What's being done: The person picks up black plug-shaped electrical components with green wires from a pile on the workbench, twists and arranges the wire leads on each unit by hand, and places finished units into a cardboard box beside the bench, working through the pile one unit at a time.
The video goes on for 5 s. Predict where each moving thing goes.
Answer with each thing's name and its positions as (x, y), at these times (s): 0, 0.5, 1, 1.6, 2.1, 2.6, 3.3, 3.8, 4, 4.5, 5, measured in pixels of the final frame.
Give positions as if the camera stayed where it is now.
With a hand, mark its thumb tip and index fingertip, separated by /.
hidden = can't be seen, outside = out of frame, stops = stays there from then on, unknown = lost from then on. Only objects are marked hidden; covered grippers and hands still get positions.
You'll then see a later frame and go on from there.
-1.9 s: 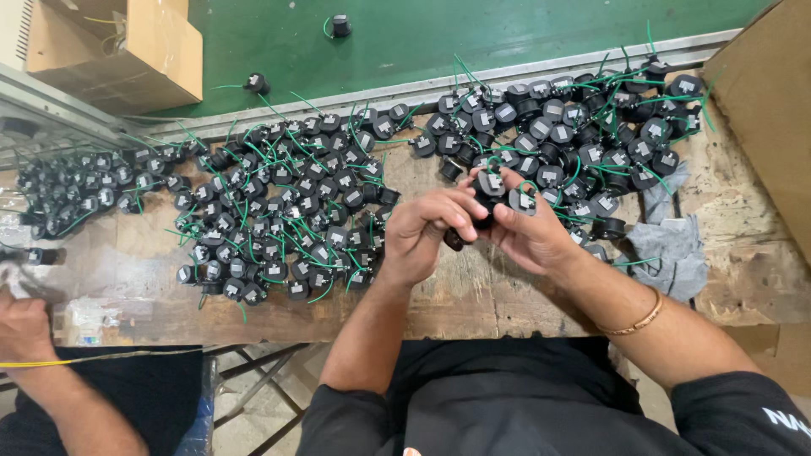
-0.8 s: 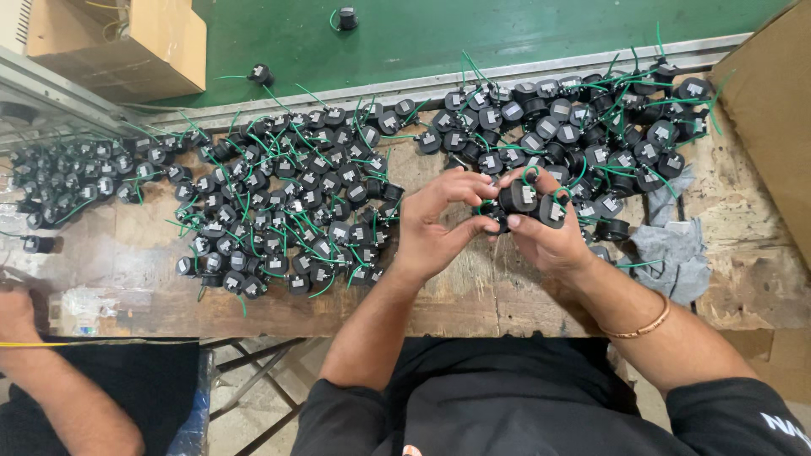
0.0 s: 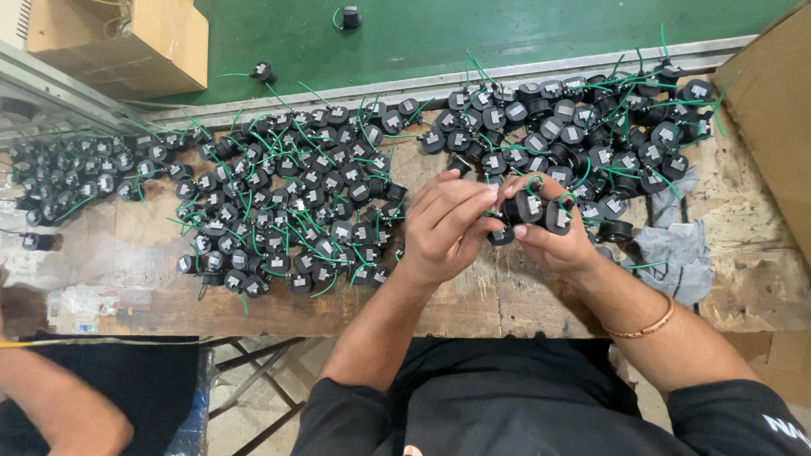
bunch of black components with green wires: (530, 213) (546, 194) (551, 195) hidden hidden hidden hidden hidden hidden hidden hidden
black component with green wire: (459, 166) (459, 166) (459, 166) (463, 159) (466, 155) (511, 192) (511, 195) (535, 197) (554, 179) (543, 182) hidden
black component with green wire: hidden hidden hidden hidden hidden hidden (489, 164) (489, 164) (489, 164) (489, 195) (489, 226)
left hand: (502, 219)/(491, 196) (501, 236)/(555, 283) (511, 256)/(534, 261) (469, 175)/(464, 134) (464, 188)/(464, 165) (495, 211)/(503, 203) (488, 200)/(482, 169) (477, 185)/(478, 166) (470, 197)/(488, 185) (436, 170)/(454, 146) (477, 203)/(475, 201)
right hand: (515, 232)/(513, 199) (545, 210)/(542, 168) (550, 209)/(546, 167) (799, 114)/(809, 100) (741, 117)/(782, 75) (505, 214)/(494, 171) (508, 209)/(510, 177) (511, 204)/(531, 180) (527, 181)/(545, 156) (519, 185)/(517, 162) (492, 249)/(480, 200)

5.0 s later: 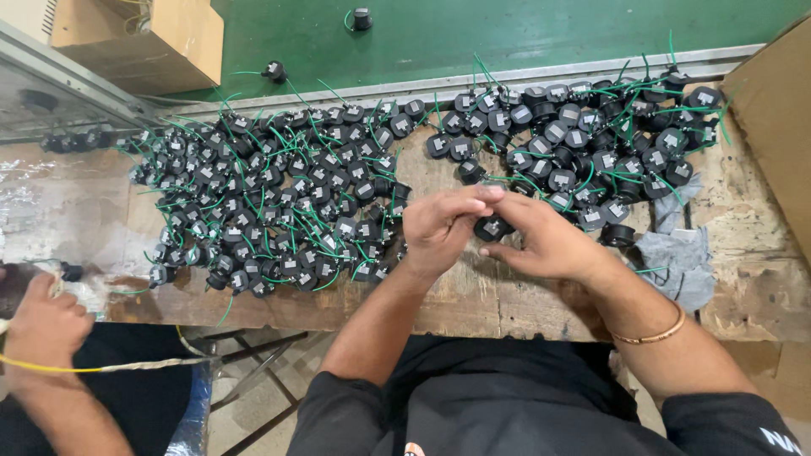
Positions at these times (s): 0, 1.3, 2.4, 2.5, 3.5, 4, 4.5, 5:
black component with green wire: hidden (552, 186) (537, 215) (534, 219) (526, 216) hidden hidden hidden
black component with green wire: (470, 171) hidden (509, 203) (502, 210) (499, 209) (572, 196) (560, 202) (534, 212)
black component with green wire: (493, 193) (493, 193) hidden hidden hidden hidden (457, 178) (501, 204)
left hand: (480, 204)/(478, 202) (464, 197)/(464, 178) (490, 199)/(490, 187) (483, 193)/(484, 179) (497, 204)/(476, 194) (500, 219)/(513, 196) (452, 170)/(459, 166) (492, 206)/(494, 192)
right hand: (494, 250)/(483, 202) (526, 182)/(524, 158) (504, 225)/(511, 189) (502, 229)/(507, 192) (495, 216)/(497, 187) (521, 191)/(547, 183) (513, 209)/(517, 159) (494, 225)/(504, 185)

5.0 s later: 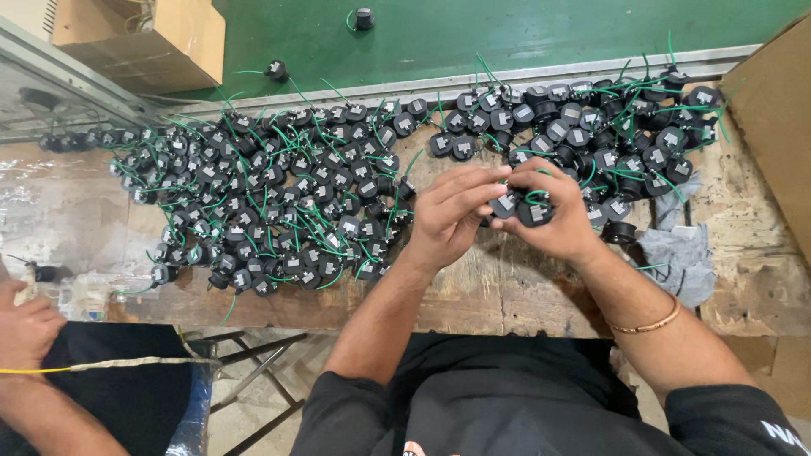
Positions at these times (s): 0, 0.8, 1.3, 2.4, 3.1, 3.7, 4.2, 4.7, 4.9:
black component with green wire: (536, 210) (608, 138) (552, 199) (549, 204) (560, 192) (562, 193) (555, 195) stops
black component with green wire: (503, 203) (584, 152) (525, 187) (523, 185) (531, 178) (535, 182) (527, 186) (524, 192) (527, 195)
black component with green wire: (489, 217) (491, 221) (503, 195) (497, 201) (506, 204) (518, 213) (517, 221) (515, 227) (517, 230)
left hand: (494, 204)/(497, 190) (494, 235)/(495, 211) (519, 223)/(479, 217) (490, 197)/(479, 193) (467, 174)/(470, 155) (497, 210)/(509, 195) (499, 219)/(496, 210) (491, 222)/(489, 215) (495, 224)/(491, 217)
right hand: (496, 224)/(506, 183) (620, 159)/(601, 124) (519, 208)/(514, 167) (507, 206)/(516, 176) (525, 203)/(521, 168) (541, 198)/(525, 171) (537, 199)/(515, 177) (534, 207)/(512, 182) (535, 212)/(515, 183)

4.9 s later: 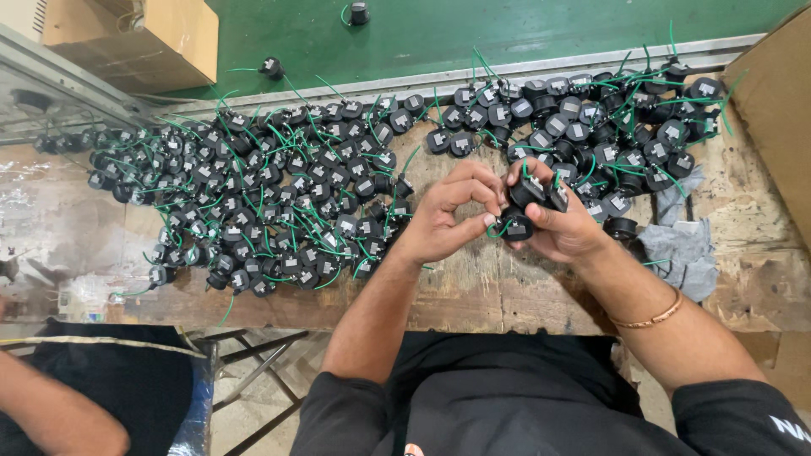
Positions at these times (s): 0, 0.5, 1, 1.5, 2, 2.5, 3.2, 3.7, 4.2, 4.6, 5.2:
black component with green wire: (556, 196) (560, 214) (566, 202) (575, 136) (569, 175) (557, 190) (569, 196) hidden hidden hidden hidden
black component with green wire: (526, 191) (531, 207) (537, 193) (558, 144) (554, 146) (539, 164) (549, 169) hidden hidden hidden hidden
black component with green wire: (516, 227) (508, 230) (513, 224) (528, 153) (522, 146) (509, 168) (518, 167) hidden hidden hidden hidden
black component with green wire: (461, 143) (461, 143) (461, 143) (485, 200) (488, 198) (502, 193) (508, 195) hidden hidden hidden hidden
black component with green wire: (437, 141) (437, 141) (437, 141) (437, 141) (437, 141) (437, 141) (437, 141) (437, 141) (459, 160) (475, 176) (500, 199)
left hand: (494, 221)/(490, 215) (481, 185)/(476, 178) (466, 187)/(468, 153) (485, 208)/(488, 183) (478, 191)/(482, 176) (480, 192)/(486, 173) (493, 189)/(479, 179) (490, 177)/(485, 153) (488, 180)/(466, 120) (466, 172)/(454, 169) (511, 209)/(476, 153)
right hand: (534, 209)/(514, 179) (521, 239)/(519, 199) (534, 214)/(524, 178) (565, 152)/(548, 133) (542, 178)/(549, 131) (520, 200)/(532, 147) (520, 203)/(547, 147) unknown

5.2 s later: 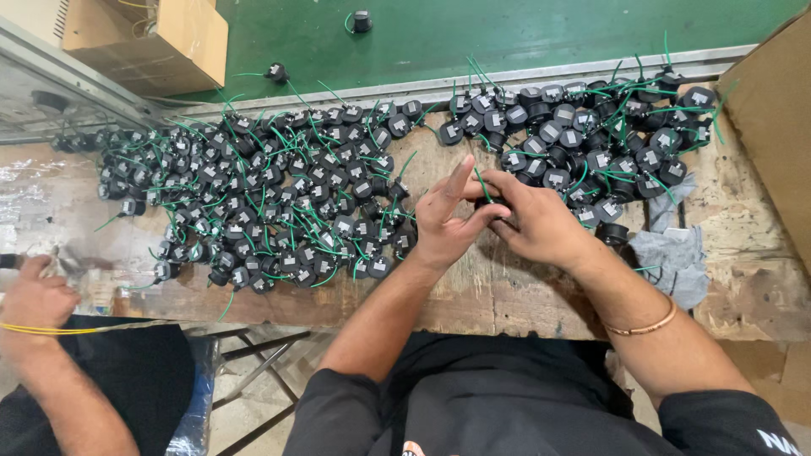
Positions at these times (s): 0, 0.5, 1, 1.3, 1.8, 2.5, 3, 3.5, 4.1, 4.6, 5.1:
black component with green wire: (494, 203) (503, 200) (497, 211) (502, 198) (526, 188) (512, 207) (516, 212) hidden hidden hidden hidden
black component with green wire: (450, 132) (450, 132) (450, 132) (450, 132) (450, 132) (490, 201) (494, 211) (495, 216) (531, 178) (542, 178) (540, 179)
black component with green wire: hidden hidden hidden hidden hidden (493, 140) (493, 140) (493, 140) (493, 140) (483, 155) (478, 154)
black component with green wire: hidden hidden hidden hidden hidden (470, 124) (470, 124) (470, 124) (463, 133) (456, 142) (471, 143)
left hand: (505, 213)/(470, 158) (465, 196)/(479, 187) (495, 208)/(473, 198) (490, 204)/(478, 190) (486, 187)/(464, 123) (483, 199)/(485, 186) (482, 201)/(493, 192) (494, 214)/(474, 201) (484, 194)/(501, 149) (468, 174)/(472, 146) (454, 163)/(458, 133)
right hand: (491, 225)/(484, 172) (502, 221)/(497, 186) (497, 223)/(491, 194) (505, 211)/(497, 175) (510, 195)/(503, 163) (495, 220)/(486, 176) (495, 228)/(495, 202) (490, 227)/(485, 203) (514, 193)/(516, 143) (523, 181)/(513, 157) (523, 180)/(512, 165)

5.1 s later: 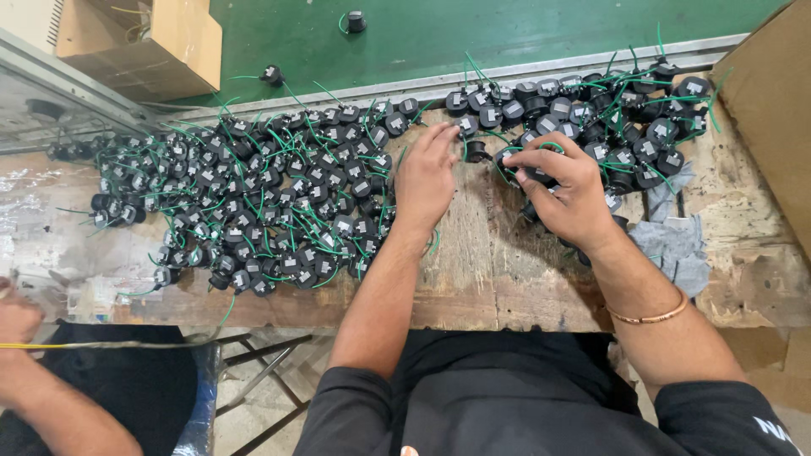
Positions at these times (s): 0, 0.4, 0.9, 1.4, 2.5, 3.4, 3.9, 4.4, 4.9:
black component with green wire: (539, 172) (538, 175) (528, 177) (522, 199) hidden hidden hidden hidden hidden
black component with green wire: (475, 151) (478, 166) (455, 164) (496, 195) (556, 186) (519, 206) (529, 195) (521, 200) (549, 194)
black component with green wire: (466, 125) (466, 125) (466, 125) (466, 125) (466, 125) (482, 192) (494, 178) (496, 183) (537, 165)
left hand: (452, 160)/(455, 130) (478, 178)/(481, 165) (447, 163)/(454, 151) (478, 182)/(480, 168) (477, 182)/(468, 141) (463, 171)/(460, 149) (480, 186)/(481, 175) (476, 180)/(471, 170) (515, 135)/(497, 89)
right hand: (521, 175)/(510, 160) (520, 177)/(509, 162) (503, 192)/(500, 154) (491, 211)/(498, 177) (512, 196)/(538, 178) (485, 219)/(486, 185) (493, 204)/(506, 170) (490, 204)/(504, 172) (504, 192)/(536, 160)

